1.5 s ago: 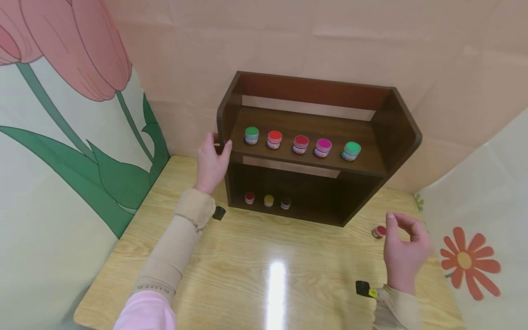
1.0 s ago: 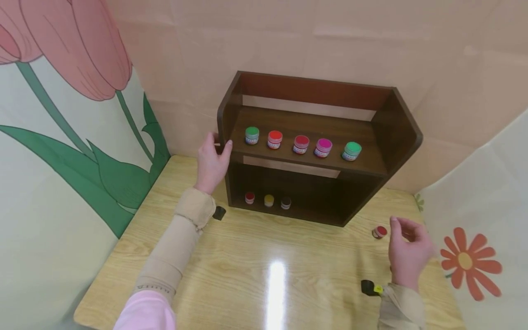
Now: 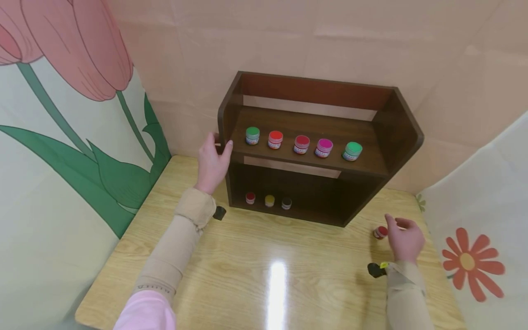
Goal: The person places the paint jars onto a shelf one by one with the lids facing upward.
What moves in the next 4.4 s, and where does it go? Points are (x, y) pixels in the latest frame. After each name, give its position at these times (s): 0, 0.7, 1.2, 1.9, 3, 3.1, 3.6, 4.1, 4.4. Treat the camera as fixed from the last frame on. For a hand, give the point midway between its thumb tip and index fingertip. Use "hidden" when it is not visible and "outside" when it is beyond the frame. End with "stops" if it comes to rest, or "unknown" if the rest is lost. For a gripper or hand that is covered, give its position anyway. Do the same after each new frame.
dark red paint jar: (380, 233) (380, 233) (379, 233) (382, 231) (391, 216) (392, 214) (402, 206) (405, 202) (403, 200)
right hand: (405, 218) (394, 224) (391, 229) (391, 231) (399, 210) (400, 209) (410, 200) (415, 196) (413, 195)

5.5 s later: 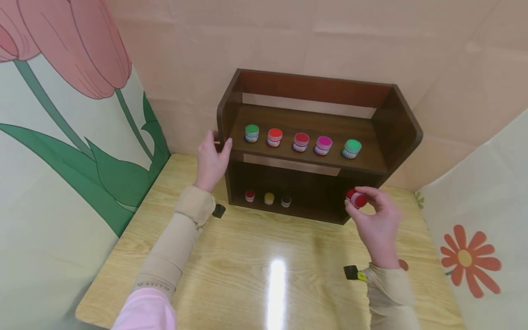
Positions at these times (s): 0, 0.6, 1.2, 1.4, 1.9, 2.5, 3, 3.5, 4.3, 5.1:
dark red paint jar: (356, 198) (332, 196) (318, 195) (315, 195) (310, 199) (306, 203) stops
right hand: (365, 195) (340, 195) (326, 194) (324, 195) (319, 199) (316, 203) (316, 203) (317, 198) (334, 204) (364, 232)

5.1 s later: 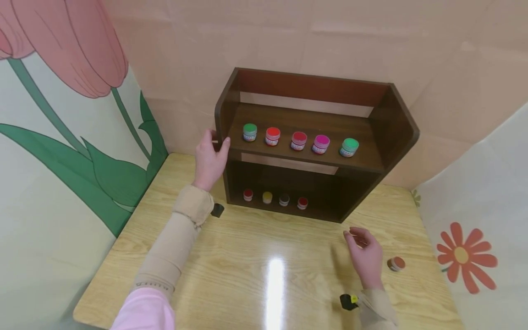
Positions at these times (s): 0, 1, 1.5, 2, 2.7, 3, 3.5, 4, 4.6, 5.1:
brown paint jar: (396, 264) (396, 264) (396, 264) (396, 264) (397, 263) (396, 264) (397, 262) (397, 252) (385, 240) (377, 238)
right hand: (361, 231) (429, 254) (417, 260) (412, 259) (409, 260) (409, 262) (410, 259) (408, 251) (395, 239) (387, 236)

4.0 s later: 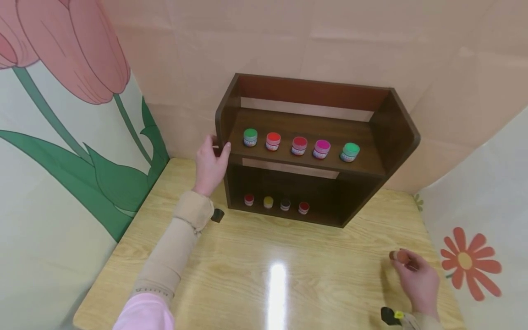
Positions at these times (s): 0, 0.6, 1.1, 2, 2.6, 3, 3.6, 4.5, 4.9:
brown paint jar: (399, 257) (387, 245) (379, 243) (356, 233) (336, 221) (330, 214) (323, 208) (322, 212) (322, 212)
right hand: (411, 256) (398, 243) (390, 241) (367, 232) (345, 220) (340, 214) (333, 205) (332, 211) (333, 212)

